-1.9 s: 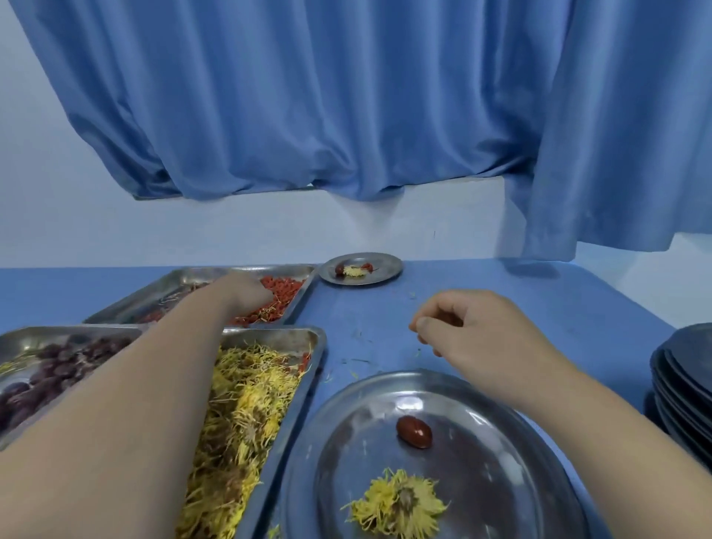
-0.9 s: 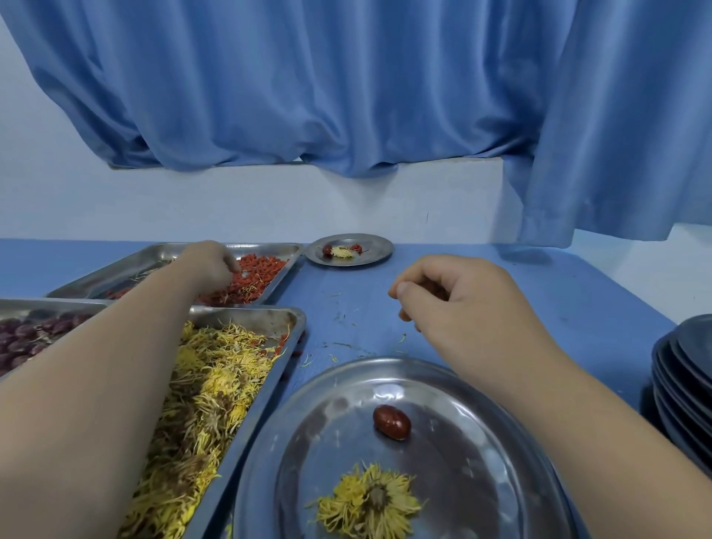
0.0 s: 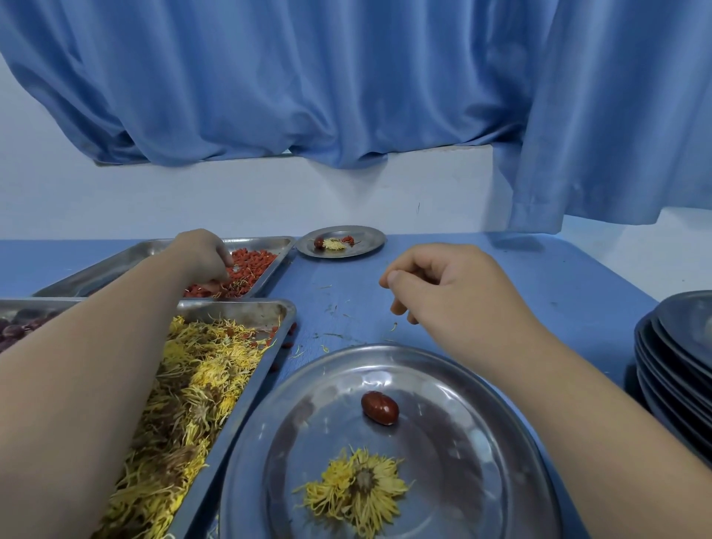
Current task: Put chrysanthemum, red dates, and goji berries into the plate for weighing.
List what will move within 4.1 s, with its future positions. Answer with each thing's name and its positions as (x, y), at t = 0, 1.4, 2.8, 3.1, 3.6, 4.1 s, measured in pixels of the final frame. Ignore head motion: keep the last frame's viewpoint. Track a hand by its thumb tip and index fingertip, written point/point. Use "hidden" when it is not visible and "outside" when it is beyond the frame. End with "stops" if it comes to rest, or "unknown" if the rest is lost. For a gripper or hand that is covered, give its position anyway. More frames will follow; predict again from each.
pinch of goji berries: (220, 283) (337, 369) (337, 411) stops
left hand: (223, 278)/(230, 271) (304, 371)/(351, 367) (330, 388)/(359, 363) (335, 347)/(348, 351) (241, 326)/(287, 347) (108, 347)/(183, 352)
right hand: (395, 275)/(384, 291) (399, 271)/(385, 303) (549, 467)/(533, 476) (547, 466)/(529, 476) (534, 452)/(551, 469) (522, 487)/(529, 482)

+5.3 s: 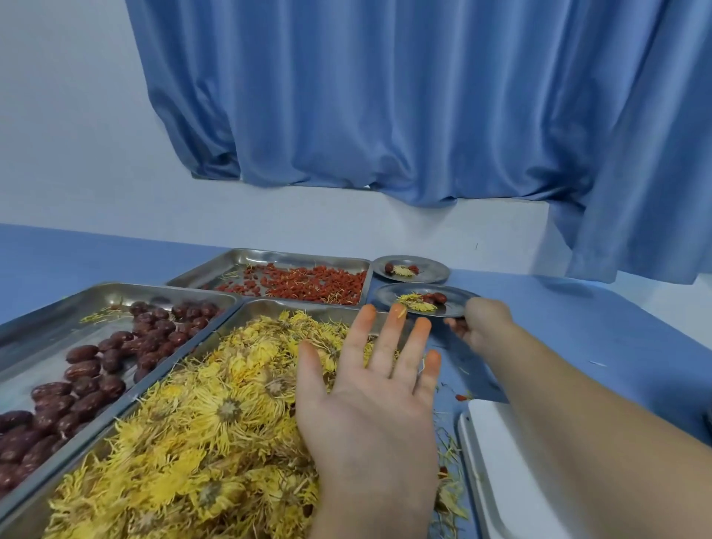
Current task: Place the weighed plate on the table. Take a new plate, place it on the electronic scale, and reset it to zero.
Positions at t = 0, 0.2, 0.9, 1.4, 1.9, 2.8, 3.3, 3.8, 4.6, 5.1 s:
round steel plate: (429, 300) (422, 304) (413, 301) stops
round steel plate: outside outside outside outside outside outside (633, 322) (534, 412) (550, 437) (550, 437)
left hand: (313, 328)/(387, 304) (308, 326)/(380, 299) (368, 319)/(436, 301) (574, 393)/(617, 386) (490, 365)/(545, 366) (489, 366)/(539, 359) (421, 368)/(459, 351) (388, 363)/(416, 344) (408, 364)/(441, 353) (410, 363)/(440, 356)
right hand: (466, 315)/(461, 304) (460, 315)/(452, 308) (452, 316)/(446, 316) outside outside outside outside (705, 520)/(690, 536) outside outside

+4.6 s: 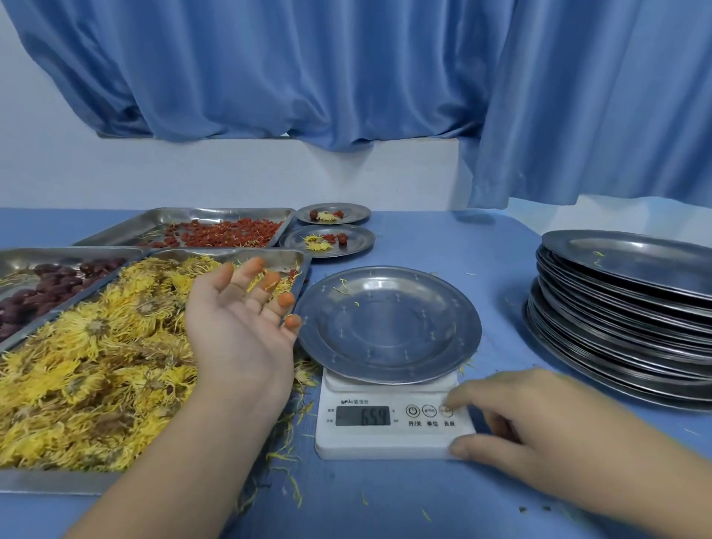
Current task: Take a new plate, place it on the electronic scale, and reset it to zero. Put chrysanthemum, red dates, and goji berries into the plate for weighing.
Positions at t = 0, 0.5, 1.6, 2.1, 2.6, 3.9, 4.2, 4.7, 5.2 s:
yellow chrysanthemum flower: hidden hidden hidden hidden hidden (204, 256) (199, 259) (272, 261) (386, 304)
left hand: (236, 266)/(271, 257) (236, 264)/(268, 259) (252, 251)/(281, 242) (278, 211)/(291, 219) (216, 286)/(233, 279) (189, 263)/(198, 249) (191, 248)/(199, 246) (284, 259)/(289, 253) (390, 285)/(377, 282)
right hand: (450, 443)/(437, 383) (436, 453)/(433, 389) (409, 308)/(446, 334) (413, 319)/(454, 361) (416, 321)/(459, 364) (408, 323)/(459, 364) (406, 330)/(454, 367) (435, 301)/(483, 344) (451, 290)/(492, 337)

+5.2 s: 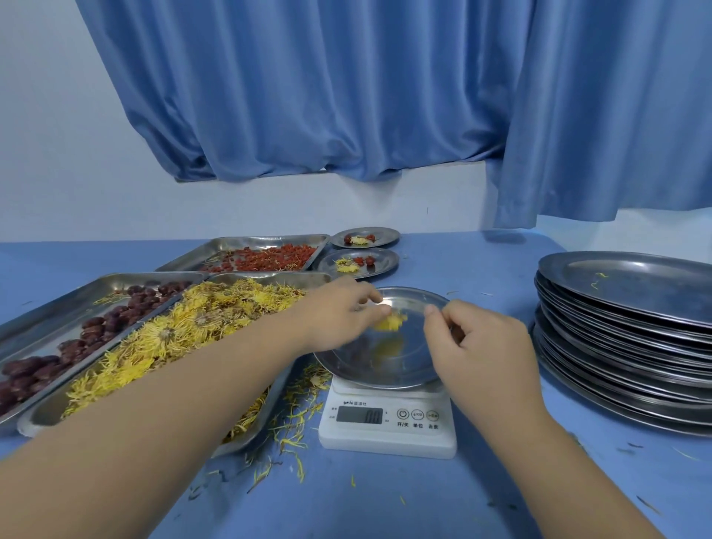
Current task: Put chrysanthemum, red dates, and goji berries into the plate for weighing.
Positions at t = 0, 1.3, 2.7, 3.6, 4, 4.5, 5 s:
dried red date: hidden hidden (115, 306) (347, 315) (359, 338) stops
left hand: (390, 305)/(383, 302) (120, 320)/(154, 312) (121, 319)/(122, 306) (359, 325)/(355, 319) (330, 296)/(329, 288) (280, 228)/(271, 243) (286, 255)/(282, 250)
right hand: (428, 310)/(461, 350) (252, 349)/(277, 368) (279, 343)/(299, 375) (432, 302)/(423, 285) (414, 236)/(402, 224) (388, 238)/(372, 234) (405, 252)/(394, 257)

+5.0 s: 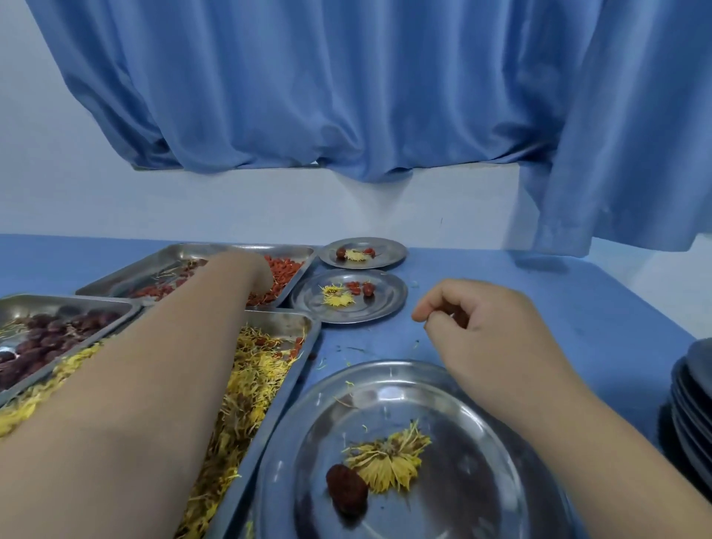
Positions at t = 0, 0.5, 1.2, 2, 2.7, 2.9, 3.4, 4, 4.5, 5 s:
round steel plate: (409, 472) (409, 472) (409, 472) (409, 472) (409, 472) (409, 472) (409, 472) (409, 472) (409, 472) (408, 496)
pinch of goji berries: hidden hidden hidden (255, 278) (386, 365) (376, 394) (374, 415) stops
left hand: (254, 281)/(251, 271) (250, 295)/(250, 289) (250, 288)/(258, 295) (243, 282)/(258, 282) (386, 378)/(401, 365) (373, 378)/(408, 370) (388, 392)/(396, 372) (392, 387)/(400, 379) (299, 392)/(326, 380) (271, 430)/(267, 394)
right hand: (434, 319)/(416, 330) (425, 312)/(408, 324) (425, 317)/(409, 328) (432, 316)/(415, 326) (452, 279)/(422, 290) (447, 280)/(416, 290) (467, 277)/(438, 291) (510, 372)/(469, 384) (571, 536)/outside outside

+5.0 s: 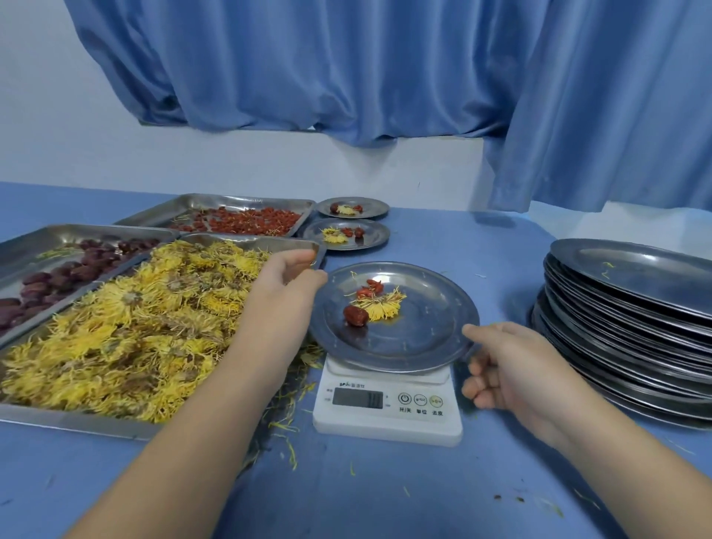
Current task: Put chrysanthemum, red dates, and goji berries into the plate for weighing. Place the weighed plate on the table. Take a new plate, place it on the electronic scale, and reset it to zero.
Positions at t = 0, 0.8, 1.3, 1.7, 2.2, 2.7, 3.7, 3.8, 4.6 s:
round steel plate: (393, 316) (416, 258) (447, 240) (438, 232) (421, 217) (415, 212) (416, 204) stops
yellow chrysanthemum flower: (380, 307) (408, 252) (444, 239) (434, 232) (419, 218) (414, 213) stops
dried red date: (356, 316) (382, 254) (422, 236) (415, 228) (402, 216) (397, 210) hidden hidden (402, 192)
pinch of goji berries: (369, 289) (402, 237) (444, 230) (436, 225) (420, 213) (414, 206) (416, 201) stops
left hand: (320, 266)/(318, 246) (337, 165)/(336, 161) (319, 161)/(336, 163) (298, 156)/(327, 156) (299, 161)/(332, 162) (299, 163)/(329, 162) (336, 143)/(365, 151) (348, 133)/(383, 140) (344, 236)/(373, 229)
right hand: (461, 328)/(472, 342) (469, 278)/(472, 282) (466, 266)/(472, 260) (444, 240)/(452, 240) (429, 224)/(431, 216) (428, 217)/(429, 211) (435, 170)/(433, 175) (477, 163)/(473, 170) (656, 309)/(631, 291)

